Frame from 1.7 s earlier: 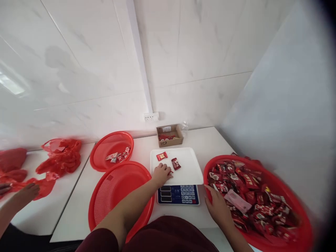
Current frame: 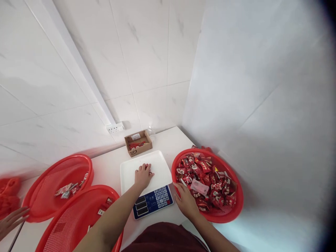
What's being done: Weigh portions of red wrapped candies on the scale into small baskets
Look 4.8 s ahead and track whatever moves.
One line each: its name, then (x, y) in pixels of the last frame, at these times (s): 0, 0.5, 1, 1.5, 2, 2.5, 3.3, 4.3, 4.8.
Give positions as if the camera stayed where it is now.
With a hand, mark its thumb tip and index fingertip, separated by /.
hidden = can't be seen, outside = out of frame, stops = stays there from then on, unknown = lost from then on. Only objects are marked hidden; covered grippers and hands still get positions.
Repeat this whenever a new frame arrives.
pair of red wrapped candies: (146, 170) (115, 188) (104, 220) (104, 217) (104, 215) stops
colorful printed snack packet: hidden hidden hidden hidden hidden (200, 158) (196, 166) (180, 176) (178, 176)
left hand: (153, 173)/(152, 165) (117, 189)/(116, 180) (106, 220)/(106, 211) (114, 213)/(111, 203) (116, 215)/(114, 203) (117, 209)/(114, 198) (121, 206)/(114, 195) (181, 177)/(184, 186) (180, 177)/(184, 188)
right hand: (177, 194)/(173, 184) (190, 179)/(189, 172) (198, 156)/(197, 154) (199, 158)/(197, 156) (197, 156)/(196, 158) (205, 158)/(204, 159) (204, 167)/(203, 167) (198, 187)/(193, 181) (196, 187)/(192, 182)

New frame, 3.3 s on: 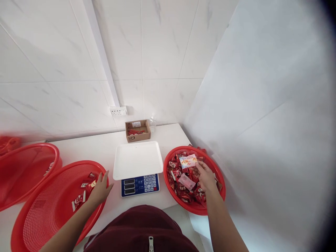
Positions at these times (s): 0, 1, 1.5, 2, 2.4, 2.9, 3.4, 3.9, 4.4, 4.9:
colorful printed snack packet: (188, 161) (175, 164) (174, 163) (171, 164) (160, 167) (137, 173) (118, 179) (111, 187) (112, 193) (126, 186)
pale pink packet: (187, 182) (184, 181) (182, 182) (181, 179) (173, 176) (152, 182) (134, 188) (124, 198) (126, 206) (140, 199)
left hand: (111, 181)/(106, 172) (173, 166)/(173, 175) (171, 165)/(173, 176) (168, 165)/(171, 177) (159, 168)/(162, 180) (137, 170)/(141, 177) (121, 174)/(126, 180) (115, 184)/(121, 186) (115, 188)/(121, 178) (126, 183)/(127, 170)
right hand: (195, 162)/(195, 163) (185, 180)/(182, 175) (184, 180)/(180, 175) (183, 174)/(178, 173) (172, 167)/(168, 170) (147, 170)/(149, 177) (132, 174)/(135, 180) (124, 182)/(128, 187) (126, 186)/(129, 192) (144, 186)/(143, 187)

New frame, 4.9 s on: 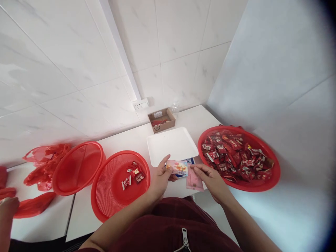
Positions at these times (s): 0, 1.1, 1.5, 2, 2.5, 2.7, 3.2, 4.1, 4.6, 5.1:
colorful printed snack packet: (178, 168) (236, 162) (221, 170) (219, 169) (219, 171) (222, 170) (229, 172) stops
pale pink packet: (194, 178) (237, 166) (221, 172) (218, 171) (218, 172) (221, 172) stops
red wrapped candy: hidden hidden hidden hidden hidden hidden hidden (252, 155) (243, 162) (231, 171)
left hand: (174, 166)/(168, 156) (218, 167)/(205, 155) (215, 167)/(201, 158) (221, 172)/(207, 162) (223, 172)/(210, 165) (220, 172)/(209, 164) (218, 170)/(208, 164) (216, 172)/(208, 166) (215, 173)/(207, 167) (223, 162)/(218, 162)
right hand: (193, 167)/(189, 169) (241, 161)/(235, 154) (225, 173)/(217, 170) (221, 172)/(213, 165) (221, 172)/(213, 169) (225, 171)/(216, 167) (248, 161)/(245, 152) (250, 151)/(243, 147) (227, 166)/(223, 166) (227, 162)/(222, 162)

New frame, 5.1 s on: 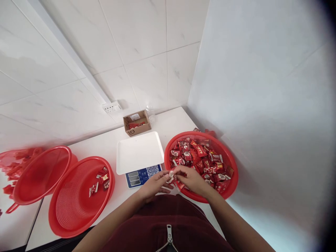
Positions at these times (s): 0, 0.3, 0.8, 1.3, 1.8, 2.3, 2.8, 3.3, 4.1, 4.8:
red candy with white emblem: (171, 176) (163, 179) (158, 181) (153, 181) (146, 178) (137, 170) (131, 170) (130, 161) stops
red wrapped candy: (179, 184) (177, 188) (183, 178) (188, 169) (194, 160) (171, 174) (141, 164) (135, 163) stops
dark red wrapped candy: hidden hidden (185, 146) (193, 143) (191, 147) (168, 163) (148, 155) (142, 154) stops
left hand: (170, 175)/(172, 174) (165, 176)/(164, 174) (160, 177)/(159, 175) (154, 177)/(152, 176) (145, 173)/(145, 172) (133, 168)/(133, 166) (125, 170)/(126, 165) (122, 178)/(125, 175) (126, 182)/(128, 180) (126, 180)/(128, 179)
right hand: (177, 174)/(173, 175) (173, 179)/(168, 178) (184, 149)/(184, 143) (194, 144)/(193, 141) (191, 150)/(191, 147) (167, 167)/(168, 163) (142, 158)/(145, 157) (145, 159)/(149, 152) (185, 166)/(182, 159) (177, 161)/(179, 164)

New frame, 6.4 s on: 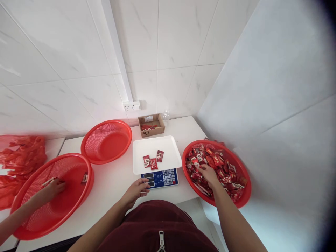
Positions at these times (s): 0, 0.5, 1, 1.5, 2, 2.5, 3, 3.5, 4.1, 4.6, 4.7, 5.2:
red wrapped candy: hidden hidden (198, 165) (163, 172) (156, 174) (152, 176) (155, 159) stops
red and green wrapped candy: hidden hidden (197, 159) (166, 161) (163, 166) (167, 169) (168, 172) (161, 179) (160, 148) stops
bright red wrapped candy: hidden hidden (204, 158) (174, 166) (171, 164) (173, 164) (174, 168) (166, 172) (168, 162) (168, 170) (168, 173) (166, 162)
red candy with white edge: hidden hidden (203, 170) (168, 183) (165, 182) (169, 182) (170, 184) (161, 191) (135, 189) (131, 194) (130, 195) (127, 198)
left hand: (150, 182)/(149, 181) (152, 184)/(150, 183) (158, 176)/(158, 175) (160, 167)/(163, 163) (152, 172)/(158, 166) (148, 175)/(150, 167) (145, 159)/(141, 153) (158, 188)/(157, 182) (131, 189)/(131, 184) (126, 193)/(127, 187) (126, 194)/(127, 188) (123, 197)/(125, 190)
right hand: (197, 167)/(197, 168) (191, 168)/(194, 169) (199, 163)/(201, 161) (168, 172)/(168, 167) (164, 170)/(164, 165) (169, 171)/(170, 166) (171, 174)/(172, 170) (163, 179)/(165, 175) (164, 164)/(167, 163) (165, 173)/(168, 172) (165, 177)/(168, 176) (164, 168)/(169, 166)

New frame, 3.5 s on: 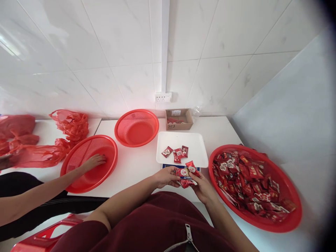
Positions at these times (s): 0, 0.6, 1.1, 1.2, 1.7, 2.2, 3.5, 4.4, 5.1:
colorful printed snack packet: hidden hidden hidden hidden hidden hidden (240, 187) (228, 183) (228, 183)
pale pink packet: hidden hidden hidden hidden hidden hidden (229, 194) (227, 193) (212, 179)
red and green wrapped candy: (183, 172) (186, 143) stops
bright red wrapped candy: (191, 167) (192, 158) (191, 165) (191, 169) (190, 157) (188, 159) stops
red candy with white edge: (186, 183) (160, 174) (155, 177) (154, 178) (151, 179) (157, 183) hidden hidden hidden
left hand: (185, 179)/(182, 173) (156, 172)/(155, 168) (151, 175)/(151, 170) (151, 176)/(151, 171) (148, 177)/(149, 173) (153, 182)/(155, 176) (214, 195)/(208, 189) (221, 202)/(214, 195) (219, 180)/(216, 177)
right hand: (189, 172)/(190, 169) (189, 158)/(193, 158) (189, 168)/(193, 168) (188, 171)/(192, 171) (189, 163)/(195, 162) (164, 179)/(162, 179) (242, 190)/(236, 185) (230, 196)/(223, 192) (213, 190)/(207, 173)

